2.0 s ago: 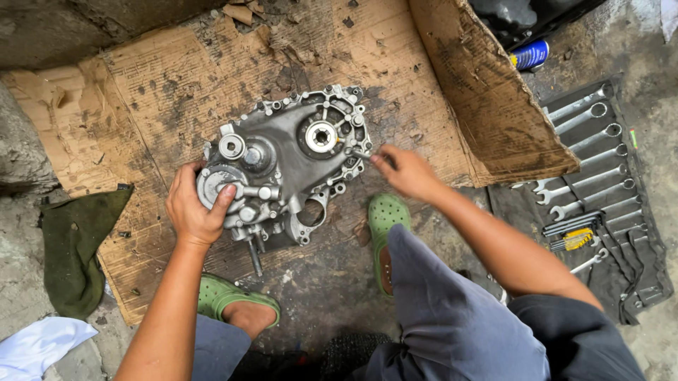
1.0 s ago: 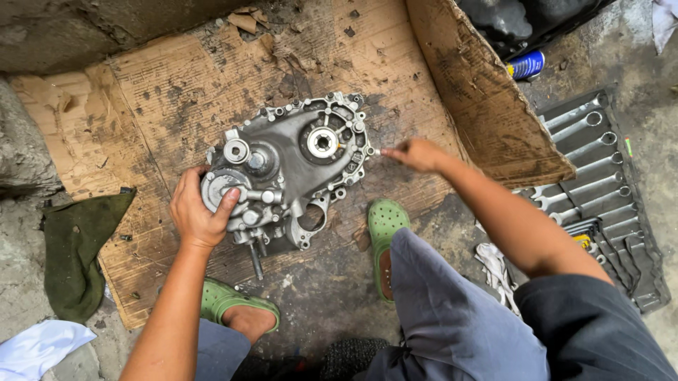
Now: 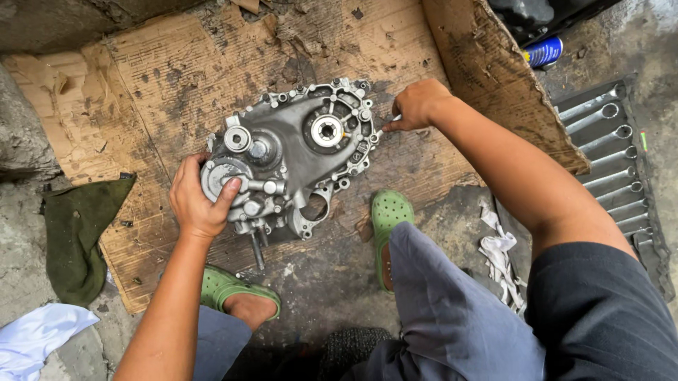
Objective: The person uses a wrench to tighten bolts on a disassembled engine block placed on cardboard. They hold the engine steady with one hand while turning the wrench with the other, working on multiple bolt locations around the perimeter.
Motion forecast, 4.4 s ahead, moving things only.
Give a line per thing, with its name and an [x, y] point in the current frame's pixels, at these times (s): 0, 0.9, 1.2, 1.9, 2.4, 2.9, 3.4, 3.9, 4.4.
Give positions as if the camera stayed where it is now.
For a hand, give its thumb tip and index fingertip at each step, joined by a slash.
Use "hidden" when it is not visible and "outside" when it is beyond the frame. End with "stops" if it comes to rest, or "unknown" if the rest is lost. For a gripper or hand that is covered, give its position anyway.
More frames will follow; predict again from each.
silver combination wrench: [396, 119] [398, 168] [398, 181] [391, 117] [400, 143] [396, 148] [400, 100] [342, 10] hidden
left hand: [240, 178]/[208, 158] [242, 176]/[211, 158] [241, 175]/[209, 157] [242, 176]/[209, 158] [242, 175]/[210, 155] [238, 174]/[207, 155] [244, 157]/[192, 119] [217, 113]/[164, 69] [184, 106]/[125, 58]
right hand: [384, 135]/[401, 120] [368, 189]/[369, 209] [393, 180]/[402, 186] [382, 131]/[395, 116] [389, 143]/[402, 145] [388, 148]/[402, 154] [388, 107]/[402, 107] [327, 27]/[340, 17] [314, 30]/[331, 55]

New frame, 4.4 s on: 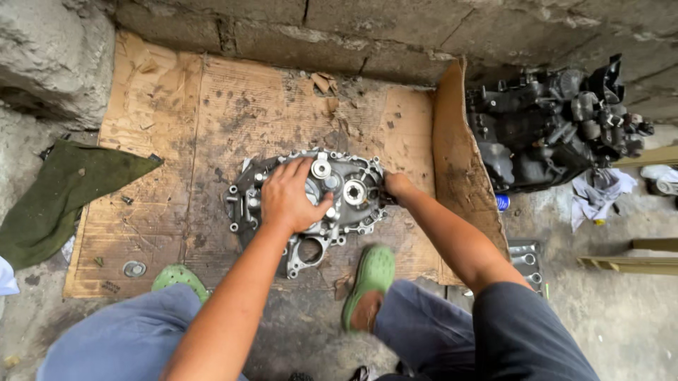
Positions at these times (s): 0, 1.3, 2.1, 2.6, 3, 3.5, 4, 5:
silver combination wrench: hidden [397, 145] [393, 158] [398, 157] [390, 139] [379, 153] stops
right hand: [379, 164]/[379, 179] [389, 154]/[394, 148] [386, 156]/[397, 154] [398, 158]/[397, 155] [385, 155]/[386, 141] [376, 160]/[380, 150] [378, 160]/[380, 150] [373, 155]/[382, 152]

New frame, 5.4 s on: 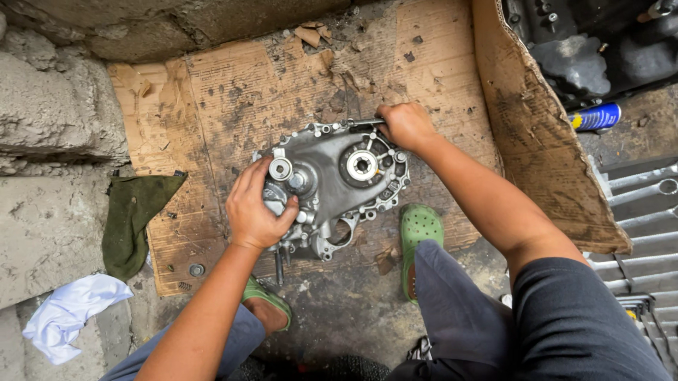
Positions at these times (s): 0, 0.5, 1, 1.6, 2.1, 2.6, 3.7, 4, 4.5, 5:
silver combination wrench: [376, 121] [401, 109] [395, 95] [396, 132] [405, 101] [395, 97] [401, 131] [392, 105] [393, 96] [398, 97]
right hand: [379, 127]/[382, 118] [387, 111]/[403, 107] [381, 115]/[394, 98] [395, 137]/[399, 127] [397, 110]/[404, 102] [380, 116]/[388, 106] [399, 134]/[402, 126] [399, 113]/[395, 106] [385, 111]/[389, 96] [383, 111]/[390, 95]

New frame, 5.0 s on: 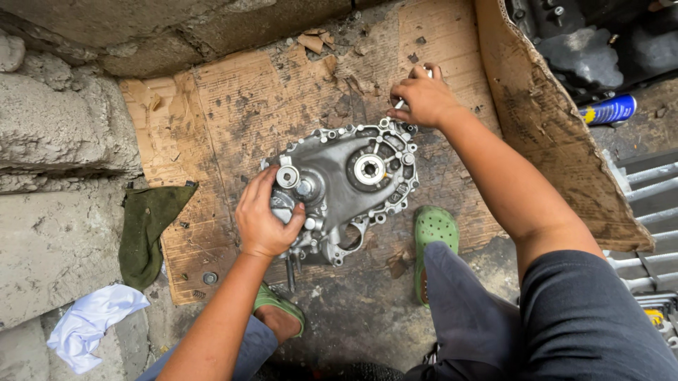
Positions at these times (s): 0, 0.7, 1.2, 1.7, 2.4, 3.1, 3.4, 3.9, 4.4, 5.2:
silver combination wrench: [403, 102] [408, 124] [405, 99] [403, 94] [405, 132] [407, 101] [399, 98] [416, 145] [421, 108] [397, 100]
right hand: [388, 117]/[395, 100] [401, 127]/[407, 119] [397, 113]/[400, 99] [394, 113]/[401, 101] [396, 132]/[404, 129] [399, 118]/[404, 106] [393, 118]/[399, 104] [393, 132]/[405, 127] [404, 119]/[410, 110] [391, 119]/[396, 103]

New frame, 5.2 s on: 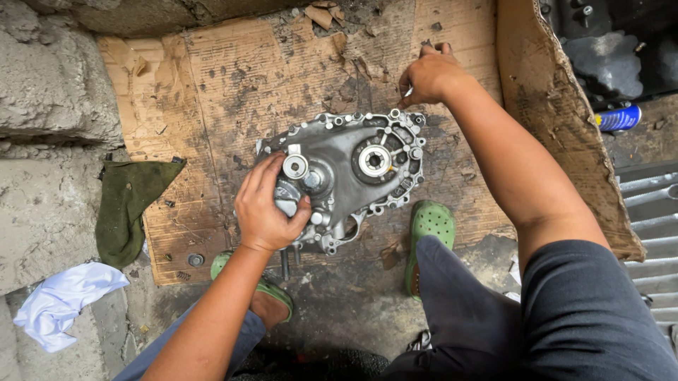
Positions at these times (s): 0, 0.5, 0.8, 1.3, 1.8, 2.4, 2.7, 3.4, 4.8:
silver combination wrench: [408, 92] [417, 110] [410, 141] [425, 107] [411, 93] [386, 137] [386, 145] [391, 135] [402, 78]
right hand: [400, 112]/[406, 96] [402, 119]/[414, 121] [396, 122]/[408, 127] [407, 117]/[411, 115] [402, 112]/[409, 101] [388, 118]/[400, 128] [397, 142]/[388, 130] [387, 133]/[387, 125] [394, 110]/[392, 74]

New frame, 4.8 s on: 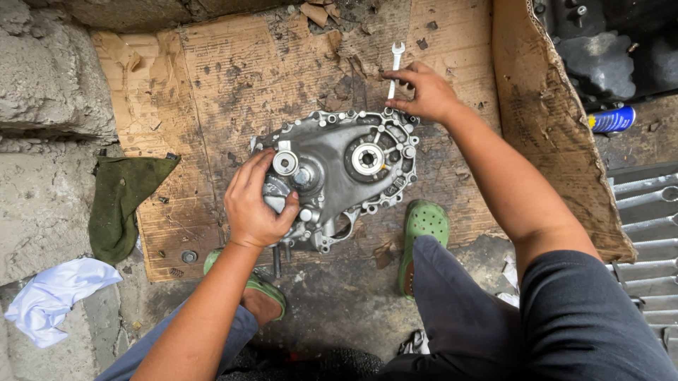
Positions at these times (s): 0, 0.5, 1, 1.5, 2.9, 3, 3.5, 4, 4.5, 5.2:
silver combination wrench: [394, 77] [410, 88] [402, 140] [369, 142] [395, 73] [396, 75] [413, 81] [462, 99] [416, 79] [402, 85]
right hand: [386, 109]/[385, 73] [390, 111]/[414, 85] [401, 134]/[411, 133] [378, 148]/[371, 132] [390, 85]/[392, 83] [390, 86]/[392, 83] [403, 92]/[453, 47] [451, 103]/[451, 87] [414, 92]/[415, 90] [392, 105]/[400, 84]

